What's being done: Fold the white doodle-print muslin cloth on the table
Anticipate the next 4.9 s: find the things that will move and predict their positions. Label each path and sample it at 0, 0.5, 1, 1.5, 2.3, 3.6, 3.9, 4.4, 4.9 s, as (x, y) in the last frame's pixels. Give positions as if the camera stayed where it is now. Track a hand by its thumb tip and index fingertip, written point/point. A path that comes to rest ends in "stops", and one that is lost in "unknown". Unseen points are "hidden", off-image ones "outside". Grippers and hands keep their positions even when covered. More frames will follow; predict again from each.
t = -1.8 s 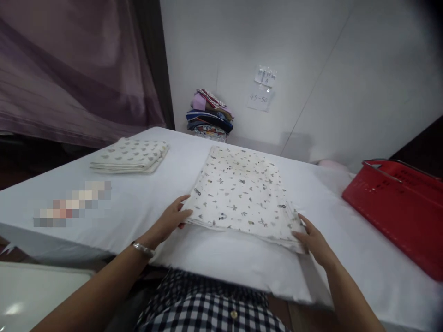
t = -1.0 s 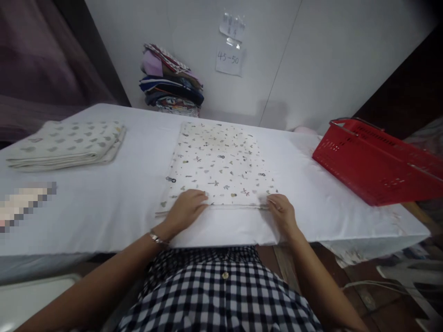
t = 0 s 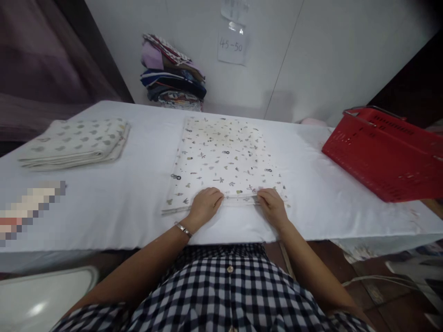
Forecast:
left hand: (221, 198)/(223, 199) (219, 200)/(225, 201) (230, 201)/(231, 202) (233, 199)/(232, 199) (233, 198)/(233, 199) (236, 203)/(238, 203) (237, 199)/(236, 201) (237, 204)/(239, 195) (233, 200)/(232, 200)
right hand: (259, 198)/(255, 196) (259, 199)/(254, 198) (258, 199)/(253, 199) (252, 204)/(249, 198) (255, 197)/(250, 197) (254, 201)/(250, 200) (250, 206)/(249, 201) (254, 200)/(251, 200) (242, 202)/(240, 195)

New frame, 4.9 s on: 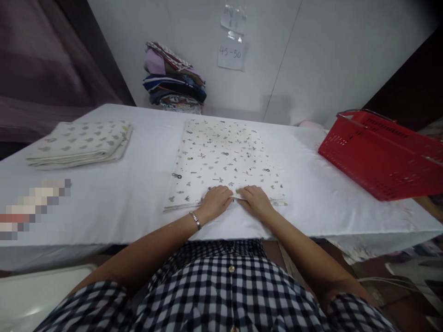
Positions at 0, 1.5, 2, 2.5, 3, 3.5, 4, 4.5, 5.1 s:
left hand: (232, 198)/(231, 198) (165, 204)/(170, 200) (162, 208)/(164, 203) (162, 209)/(161, 205) (159, 213)/(160, 207) (161, 210)/(167, 204) (164, 207)/(169, 200) (224, 205)/(225, 205) (221, 210)/(221, 212)
right hand: (240, 200)/(238, 193) (234, 201)/(230, 197) (215, 201)/(209, 199) (188, 203)/(185, 203) (179, 206)/(173, 203) (181, 204)/(175, 201) (235, 195)/(228, 192) (234, 192)/(229, 192) (236, 194)/(229, 192)

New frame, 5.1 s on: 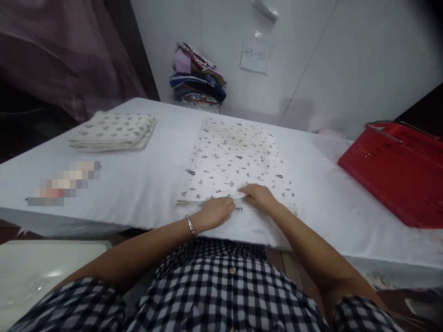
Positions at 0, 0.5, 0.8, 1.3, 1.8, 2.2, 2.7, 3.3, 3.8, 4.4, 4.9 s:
left hand: (231, 209)/(231, 212) (233, 204)/(232, 206) (234, 204)/(234, 206) (211, 203)/(213, 200) (210, 204)/(213, 200) (210, 201)/(212, 200) (211, 209)/(213, 208) (206, 208)/(207, 207) (199, 206)/(204, 204) (173, 201)/(181, 199) (184, 205)/(189, 207)
right hand: (247, 196)/(240, 193) (246, 205)/(239, 191) (249, 204)/(241, 195) (251, 204)/(242, 197) (251, 205)/(241, 200) (239, 206)/(232, 201) (233, 203)/(226, 198) (229, 207)/(224, 201) (216, 206)/(214, 204) (219, 204)/(213, 201) (218, 201)/(212, 198)

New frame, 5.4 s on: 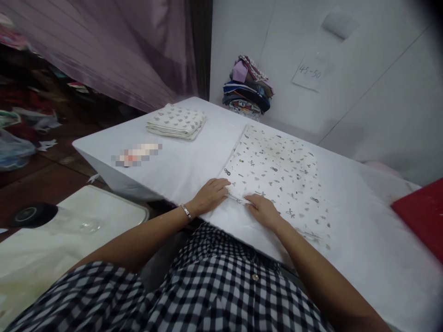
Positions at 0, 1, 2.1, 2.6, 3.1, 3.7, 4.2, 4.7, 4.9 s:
left hand: (226, 196)/(227, 195) (219, 203)/(223, 200) (234, 203)/(233, 202) stops
right hand: (248, 205)/(242, 199) (237, 209)/(236, 205) (339, 247)/(334, 235) (336, 241)/(329, 235) (331, 231)/(327, 230) (327, 230)/(334, 239) (326, 234)/(334, 243) (328, 227)/(337, 237) (324, 232)/(333, 242)

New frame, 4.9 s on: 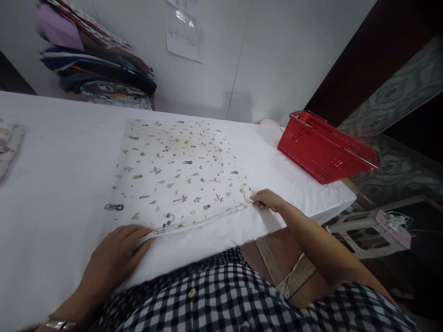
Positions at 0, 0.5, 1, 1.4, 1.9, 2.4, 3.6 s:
right hand: (249, 198)/(257, 201) (249, 200)/(256, 202) (249, 200)/(255, 204) (248, 200)/(254, 204) (251, 199)/(256, 200) (249, 201)/(254, 200) (259, 197)/(262, 193)

